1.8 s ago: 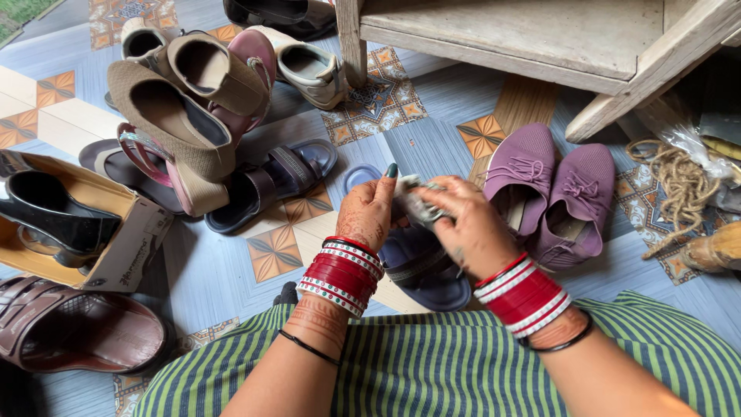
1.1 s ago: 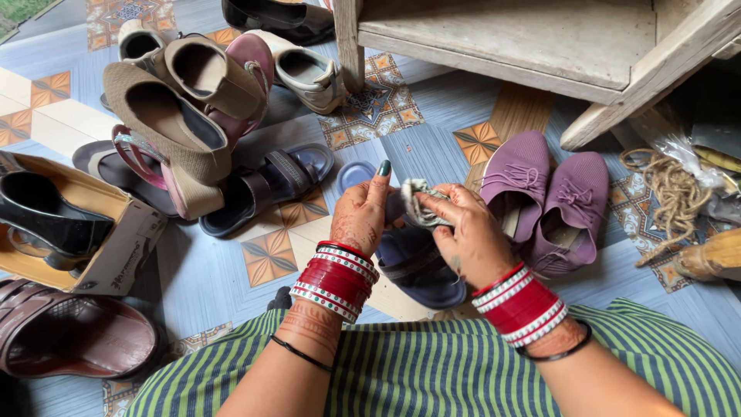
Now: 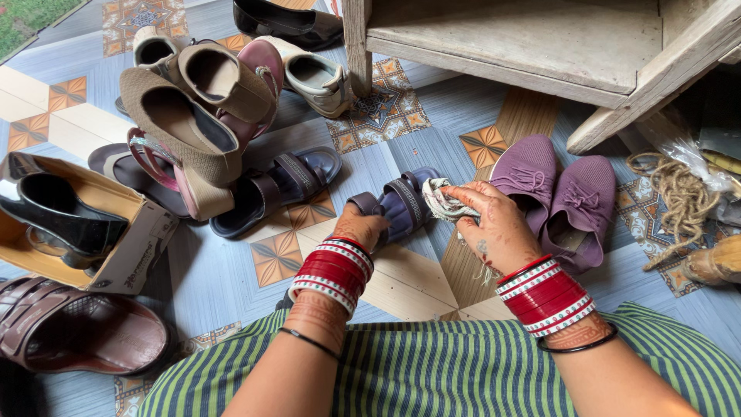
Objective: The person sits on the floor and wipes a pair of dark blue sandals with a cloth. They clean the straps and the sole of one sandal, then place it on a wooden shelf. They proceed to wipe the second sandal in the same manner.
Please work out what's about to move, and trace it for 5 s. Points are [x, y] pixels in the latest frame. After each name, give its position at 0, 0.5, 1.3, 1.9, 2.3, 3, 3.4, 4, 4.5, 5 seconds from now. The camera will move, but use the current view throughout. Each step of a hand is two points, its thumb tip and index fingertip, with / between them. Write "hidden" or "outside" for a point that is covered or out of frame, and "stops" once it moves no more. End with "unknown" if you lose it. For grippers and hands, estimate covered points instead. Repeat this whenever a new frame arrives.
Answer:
dark blue sandal: [394, 208] [412, 191] [558, 66] [605, 45] [606, 28] [596, 26] stops
dark blue sandal: [278, 189] [278, 189] [278, 189] [278, 189] [278, 189] [278, 189] [278, 189] [278, 189] [387, 204] [454, 250]
pale checked cloth: [446, 202] [510, 205] [583, 183] [624, 162] [625, 155] [595, 147] [527, 158] [350, 169] [365, 164] [429, 213]
left hand: [387, 221]/[372, 208] [399, 196]/[402, 185] [562, 65]/[547, 52] [549, 117]/[595, 87] [545, 98]/[591, 69] [598, 149]/[569, 109] [519, 186]/[523, 136] [359, 182]/[346, 138] [368, 192]/[348, 140] [432, 211]/[421, 180]
right hand: [464, 221]/[446, 190] [519, 200]/[507, 163] [604, 181]/[594, 152] [643, 155]/[637, 128] [643, 150]/[634, 124] [629, 145]/[607, 125] [555, 189]/[530, 166] [389, 220]/[383, 206] [371, 201]/[369, 204] [487, 202]/[476, 212]

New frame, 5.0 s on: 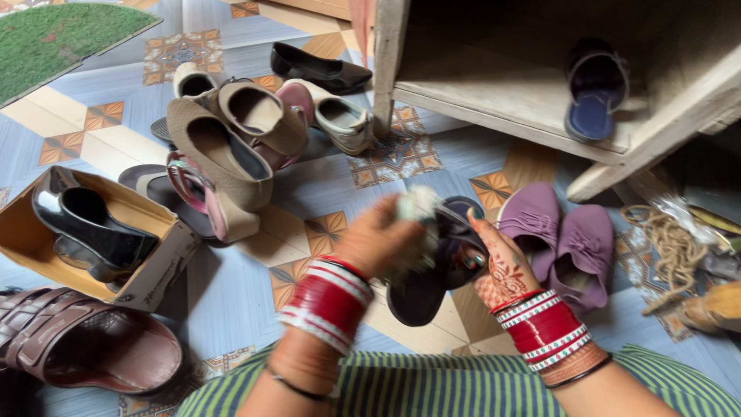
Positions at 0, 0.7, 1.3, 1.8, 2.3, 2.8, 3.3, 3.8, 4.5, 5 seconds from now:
dark blue sandal: [440, 261] [429, 241] [414, 210] [415, 205] [399, 237] [402, 236] [411, 229] [410, 228] stops
pale checked cloth: [417, 226] [410, 231] [403, 207] [389, 222] [385, 220] [381, 243] [378, 240] [381, 239] [390, 231] [394, 227]
left hand: [419, 223]/[410, 195] [405, 234]/[401, 214] [396, 211]/[394, 193] [383, 221]/[376, 212] [378, 222]/[372, 209] [379, 256]/[368, 247] [384, 254]/[370, 242] [377, 254]/[370, 241] [381, 246]/[380, 230] [382, 235]/[385, 225]
right hand: [471, 217]/[461, 226] [446, 235]/[462, 241] [449, 218]/[457, 218] [452, 210]/[458, 208] [405, 243]/[413, 235] [434, 255]/[422, 238] [436, 250]/[429, 229] [433, 252]/[426, 229] stops

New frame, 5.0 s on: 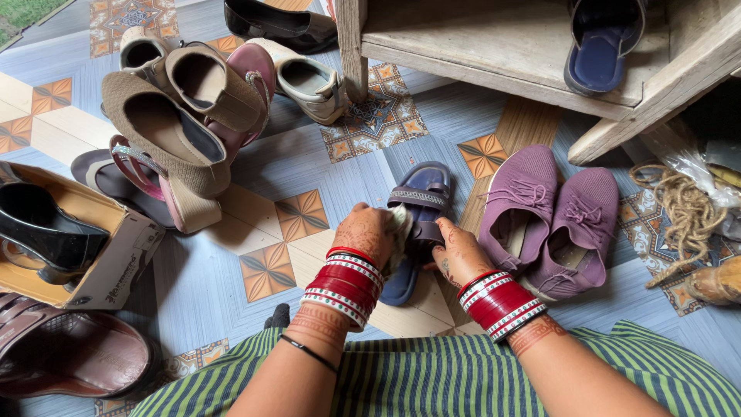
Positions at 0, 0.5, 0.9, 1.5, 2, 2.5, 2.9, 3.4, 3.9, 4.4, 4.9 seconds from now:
dark blue sandal: [415, 231] [414, 231] [413, 231] [413, 232] [411, 232] [412, 233] [411, 234] [387, 251] [377, 245] [383, 238] [395, 239]
pale checked cloth: [398, 228] [392, 223] [391, 226] [380, 238] [379, 238] [379, 234] [377, 239] [399, 188] [446, 210] [421, 222] [430, 225]
left hand: [386, 238]/[389, 226] [380, 233]/[383, 219] [380, 244]/[380, 224] [374, 250]/[365, 238] [373, 253]/[364, 238] [377, 258]/[366, 237] [370, 259]/[361, 238] [390, 196]/[384, 171] [416, 245]/[399, 237] [390, 191]/[424, 217] [385, 187]/[414, 218]
right hand: [438, 249]/[431, 228] [436, 250]/[430, 232] [436, 248]/[432, 225] [436, 247]/[429, 224] [435, 246]/[429, 223] [434, 247]/[430, 226] [431, 253]/[427, 231] [425, 218]/[416, 200] [445, 216]/[448, 186] [422, 243]/[423, 218] [431, 230]/[428, 205]

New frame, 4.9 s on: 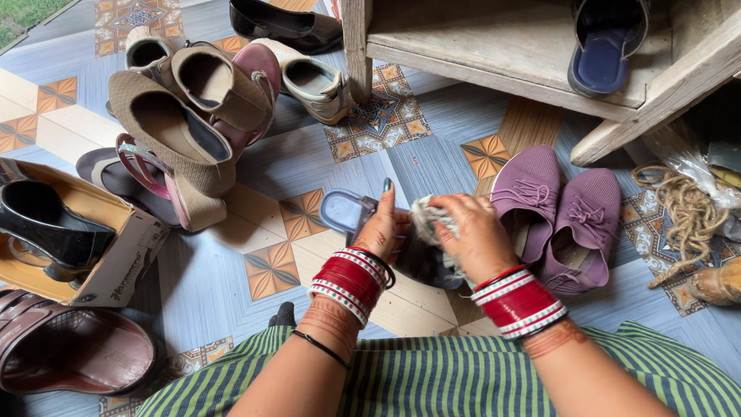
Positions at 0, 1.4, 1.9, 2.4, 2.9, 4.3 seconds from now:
dark blue sandal: [396, 237] [393, 240] [373, 226] [352, 232] stops
pale checked cloth: [432, 224] [421, 221] [422, 227] [435, 220] [415, 246] [406, 226]
left hand: [386, 185]/[415, 217] [382, 178]/[411, 215] [353, 165]/[382, 187] [400, 217]/[380, 203] [369, 241]/[370, 208] [369, 240]/[371, 210]
right hand: [433, 228]/[430, 204] [435, 245]/[414, 223] [440, 246]/[419, 229] [442, 244]/[429, 210] [439, 257]/[413, 244] [407, 231]/[401, 218]

